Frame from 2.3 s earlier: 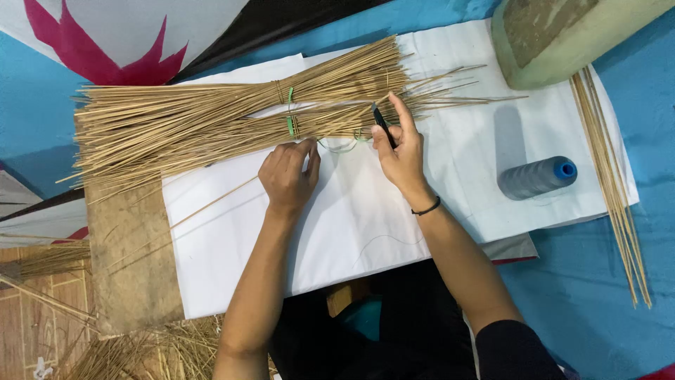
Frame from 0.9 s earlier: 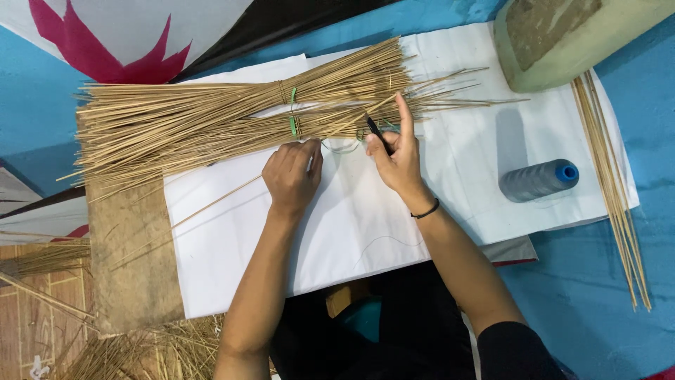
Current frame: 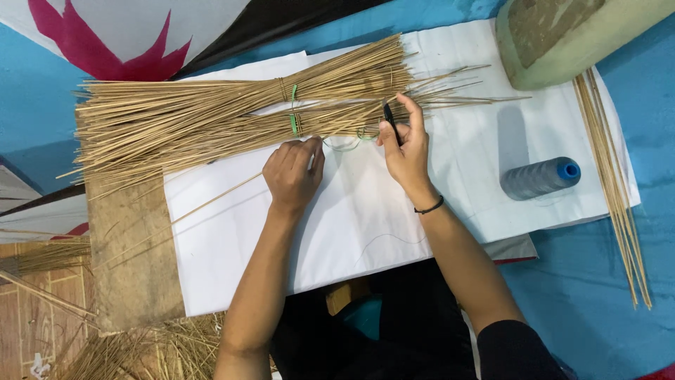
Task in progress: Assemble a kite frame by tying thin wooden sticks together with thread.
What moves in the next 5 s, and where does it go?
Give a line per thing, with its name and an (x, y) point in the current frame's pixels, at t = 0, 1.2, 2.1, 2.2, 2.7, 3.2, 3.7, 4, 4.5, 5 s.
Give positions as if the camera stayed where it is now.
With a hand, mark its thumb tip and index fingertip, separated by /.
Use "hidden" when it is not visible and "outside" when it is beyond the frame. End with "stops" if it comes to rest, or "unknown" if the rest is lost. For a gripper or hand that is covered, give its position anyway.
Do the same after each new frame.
black and yellow utility knife: (393, 129) (401, 124) (394, 127) (397, 126) (395, 127) (391, 129) (378, 139) (385, 136) (388, 132) (400, 126)
right hand: (383, 122)/(397, 94) (392, 117)/(399, 96) (383, 122)/(394, 94) (387, 121)/(395, 95) (383, 122)/(393, 96) (380, 123)/(394, 92) (366, 136)/(397, 90) (372, 132)/(397, 90) (377, 128)/(396, 93) (388, 119)/(395, 96)

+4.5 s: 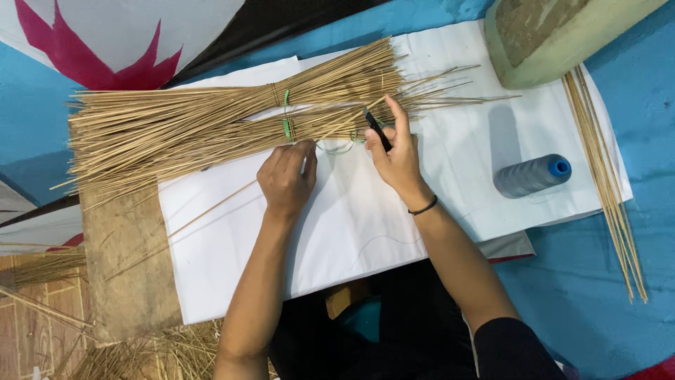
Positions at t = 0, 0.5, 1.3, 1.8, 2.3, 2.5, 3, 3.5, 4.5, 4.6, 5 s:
right hand: (369, 131)/(387, 96) (380, 122)/(386, 99) (373, 127)/(384, 100) (374, 128)/(385, 99) (373, 129)/(384, 100) (372, 128)/(384, 99) (373, 128)/(386, 100) (382, 122)/(386, 101) stops

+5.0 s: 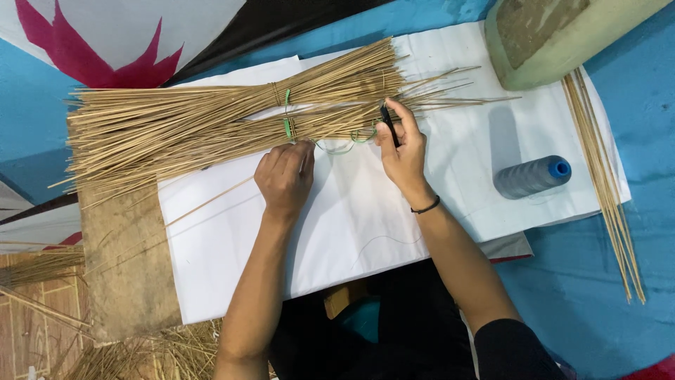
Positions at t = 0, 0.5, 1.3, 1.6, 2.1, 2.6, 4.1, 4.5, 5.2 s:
black and yellow utility knife: (391, 130) (391, 129) (419, 185) (407, 237) (378, 238) (381, 252) (382, 267) (385, 266) (388, 255)
thin wooden stick: (249, 179) (247, 181) (282, 259) (294, 275) (304, 269) (309, 268) (321, 270) (329, 264) (323, 262)
left hand: (308, 143)/(308, 145) (310, 145)/(307, 142) (328, 213)/(335, 207) (336, 236)/(343, 228) (336, 236)/(345, 231) (342, 238)/(347, 234) (347, 249)/(349, 246) (351, 249)/(358, 245) (351, 244)/(346, 223)
right hand: (380, 124)/(386, 102) (380, 128)/(388, 103) (406, 178)/(410, 139) (397, 230)/(400, 214) (373, 231)/(357, 221) (372, 240)/(357, 229) (374, 252)/(360, 244) (377, 250)/(362, 239) (379, 243)/(363, 241)

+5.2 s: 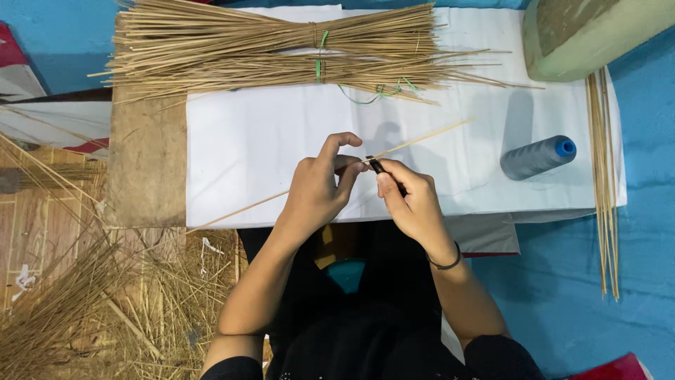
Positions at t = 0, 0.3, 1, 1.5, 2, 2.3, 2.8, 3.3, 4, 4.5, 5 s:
black and yellow utility knife: (389, 178) (435, 179) (492, 179) (553, 119) (546, 115) (555, 117) stops
thin wooden stick: (329, 176) (266, 173) (259, 181) (255, 153) (242, 160) (242, 157) (246, 156) (264, 164) (312, 171) (319, 187) (318, 187)
thin wooden stick: hidden hidden hidden hidden hidden hidden hidden (414, 12) (373, 74) (346, 127) (316, 143)
left hand: (357, 167)/(357, 144) (336, 153)/(340, 149) (308, 152)/(317, 143) (305, 137)/(313, 129) (302, 139)/(305, 127) (302, 137)/(307, 132) (308, 135)/(313, 127) (298, 140)/(309, 128) (318, 152)/(324, 135) (321, 160)/(322, 145) (323, 160)/(322, 148)
right hand: (383, 172)/(369, 168) (418, 180)/(419, 168) (490, 190)/(475, 171) (551, 124)/(542, 107) (565, 109)/(561, 96) (398, 87)/(392, 79) (372, 53)/(366, 48) (420, 16)/(413, 1) (389, 92)/(369, 61) (354, 128)/(350, 135) (344, 144)/(340, 149)

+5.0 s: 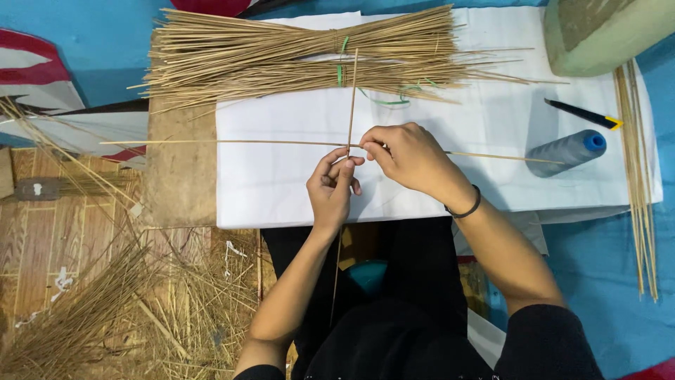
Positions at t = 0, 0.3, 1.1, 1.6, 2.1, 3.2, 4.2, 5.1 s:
thin wooden stick: (344, 188) (342, 188) (340, 182) (339, 185) (336, 187) (338, 189) (307, 174) (333, 207)
thin wooden stick: (343, 145) (338, 149) (336, 138) (335, 142) (333, 147) (335, 150) (301, 138) (363, 179)
left hand: (349, 161)/(347, 150) (347, 159)/(346, 148) (338, 144)/(340, 138) (338, 146)/(340, 142) (333, 153)/(339, 149) (339, 147)/(346, 155) (300, 137)/(307, 139) (368, 186)/(372, 192)
right hand: (370, 145)/(366, 150) (363, 146)/(359, 154) (357, 138)/(350, 140) (357, 143)/(349, 143) (355, 148)/(346, 149) (356, 150)/(348, 151) (398, 185)/(396, 185) (378, 173)/(383, 171)

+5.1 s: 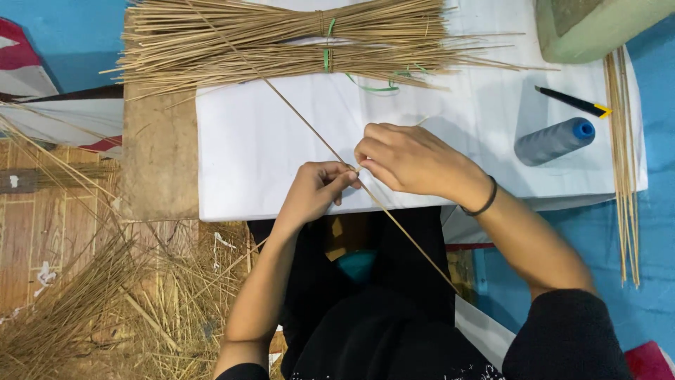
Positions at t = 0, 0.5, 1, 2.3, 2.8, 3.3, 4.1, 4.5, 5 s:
thin wooden stick: (320, 197) (323, 196) (323, 196) (314, 197) (292, 173) (305, 177) (279, 170) (292, 184) (319, 203)
thin wooden stick: (350, 169) (355, 171) (357, 172) (342, 168) (285, 133) (306, 141) (279, 132) (314, 157) (353, 179)
thin strand of thread: (362, 169) (366, 167) (367, 167) (389, 123) (357, 148) (383, 166) (363, 145) (387, 128) (413, 109)
left hand: (355, 176)/(360, 182) (352, 182)/(361, 184) (353, 179)/(364, 181) (339, 171)/(346, 174) (288, 136)/(297, 139) (309, 142)/(316, 148) (281, 132)/(288, 134) (312, 155)/(320, 163) (356, 186)/(361, 195)
right hand: (364, 162)/(369, 161) (372, 166)/(378, 165) (370, 165)/(378, 163) (432, 84)/(427, 81) (419, 163)/(416, 161) (456, 187)/(450, 185) (448, 159)/(441, 155) (486, 122)/(483, 113) (472, 27)/(472, 34)

